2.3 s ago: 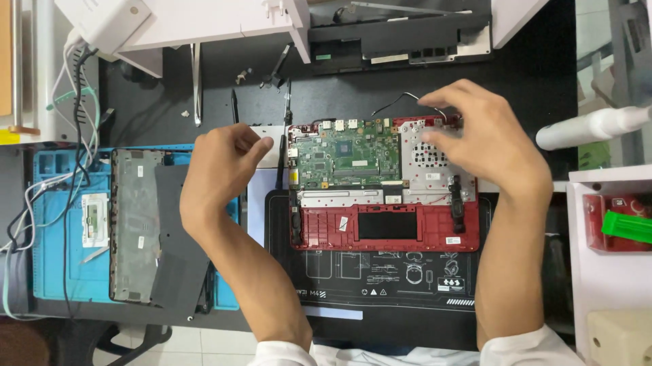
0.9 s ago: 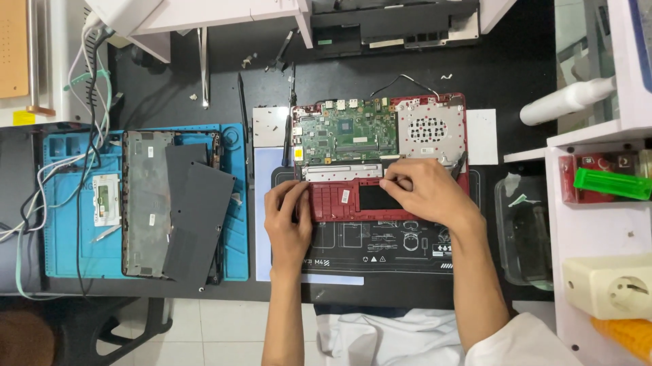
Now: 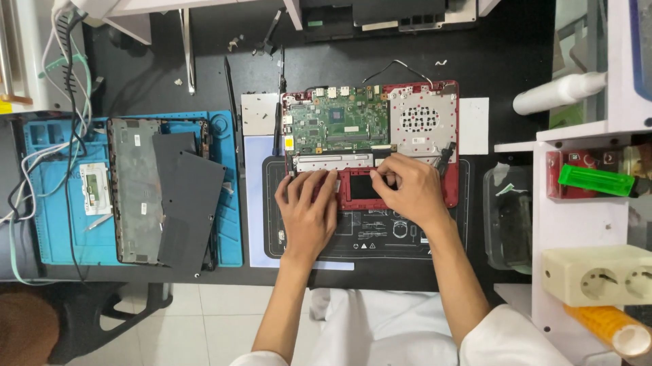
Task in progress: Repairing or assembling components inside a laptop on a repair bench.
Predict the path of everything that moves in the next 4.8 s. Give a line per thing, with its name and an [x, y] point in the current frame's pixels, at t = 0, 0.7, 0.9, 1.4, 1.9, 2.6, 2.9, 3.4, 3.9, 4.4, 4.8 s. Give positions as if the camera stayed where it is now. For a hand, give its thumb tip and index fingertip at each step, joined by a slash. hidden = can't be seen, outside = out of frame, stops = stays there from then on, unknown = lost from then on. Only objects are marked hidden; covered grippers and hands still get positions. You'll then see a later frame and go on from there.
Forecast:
left hand: [331, 194]/[335, 171] [333, 192]/[340, 172] [331, 191]/[338, 171] [333, 197]/[339, 174] [340, 195]/[343, 176] [341, 195]/[344, 175] [352, 195]/[347, 172] [356, 198]/[361, 173] [372, 196]/[372, 174] [371, 200]/[376, 176] [373, 199]/[379, 172]
right hand: [374, 173]/[383, 176] [371, 176]/[377, 177] [370, 171]/[378, 173] [370, 171]/[377, 171] [372, 171]/[378, 171] [371, 168]/[380, 168] [371, 173]/[380, 173] [399, 177]/[402, 173] [400, 176]/[405, 173] [403, 174]/[407, 170] [404, 183]/[405, 177]

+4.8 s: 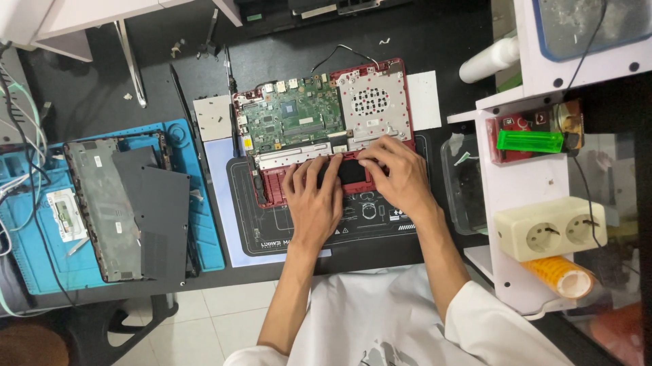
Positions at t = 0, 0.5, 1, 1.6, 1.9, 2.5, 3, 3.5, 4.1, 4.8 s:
left hand: [338, 181]/[338, 155] [343, 182]/[343, 159] [345, 182]/[344, 158] [330, 181]/[325, 160] [317, 186]/[307, 167] [342, 184]/[343, 157] [344, 187]/[347, 160] [340, 189]/[341, 159] [338, 190]/[341, 158] [347, 187]/[346, 154]
right hand: [364, 161]/[363, 156] [363, 163]/[362, 158] [362, 162]/[361, 157] [362, 161]/[362, 157] [362, 161]/[362, 157] [361, 161]/[362, 156] [360, 152]/[363, 146] [359, 149]/[363, 144] [359, 146]/[364, 143] [365, 143]/[370, 140]

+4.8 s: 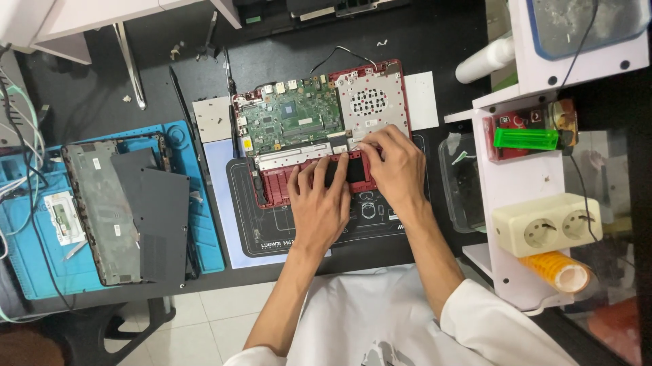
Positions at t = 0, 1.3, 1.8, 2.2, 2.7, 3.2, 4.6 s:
left hand: [345, 186]/[344, 153] [374, 183]/[369, 146] [369, 183]/[369, 150] [373, 183]/[369, 152] [392, 193]/[387, 156] [401, 188]/[396, 154] [392, 192]/[392, 153]
right hand: [363, 143]/[367, 140] [393, 153]/[391, 144] [391, 160]/[390, 146] [397, 159]/[410, 130] [405, 159]/[428, 135] [407, 153]/[420, 135] [409, 154]/[418, 141]

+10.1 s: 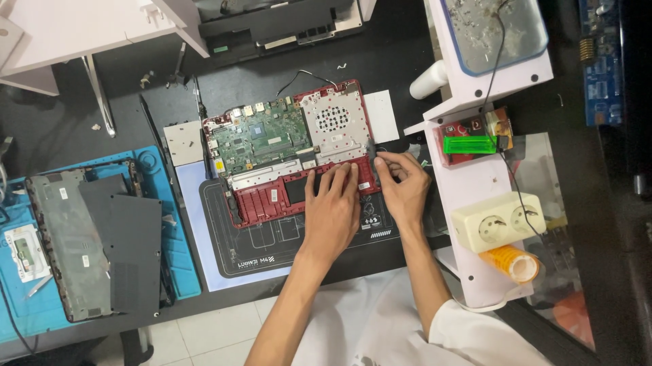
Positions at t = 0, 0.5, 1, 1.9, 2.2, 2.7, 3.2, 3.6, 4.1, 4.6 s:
left hand: [353, 199]/[352, 165] [354, 200]/[353, 165] [354, 200]/[353, 166] [353, 200]/[353, 166] [354, 200]/[352, 166] [354, 199]/[352, 167] [358, 211]/[354, 176] [344, 210]/[330, 178] [305, 212]/[284, 183] [303, 205]/[289, 177]
right hand: [378, 160]/[380, 153] [370, 165]/[379, 155] [370, 167]/[376, 155] [378, 162]/[379, 155] [377, 162]/[378, 156] [376, 163]/[381, 159] [376, 164]/[376, 153] [366, 175]/[367, 156] [365, 180]/[369, 155] [366, 181]/[369, 157]

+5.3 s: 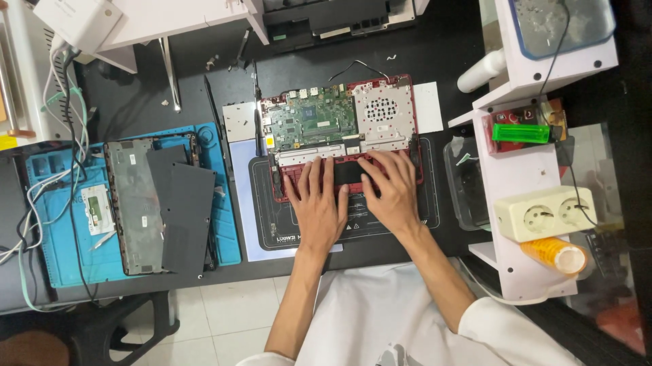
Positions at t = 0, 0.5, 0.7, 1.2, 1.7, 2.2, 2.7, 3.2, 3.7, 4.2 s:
left hand: [345, 187]/[327, 158] [348, 185]/[344, 157] [349, 185]/[347, 156] [349, 183]/[350, 153] [337, 185]/[330, 159] [329, 186]/[316, 160] [328, 190]/[317, 162] [337, 197]/[315, 166] [338, 198]/[318, 166] [320, 200]/[282, 169]
right hand: [365, 177]/[361, 159] [363, 177]/[356, 158] [363, 178]/[357, 159] [364, 177]/[362, 157] [364, 178]/[356, 155] [364, 179]/[355, 157] [366, 179]/[355, 155] [365, 177]/[359, 159] [368, 176]/[363, 161] [407, 176]/[412, 156]

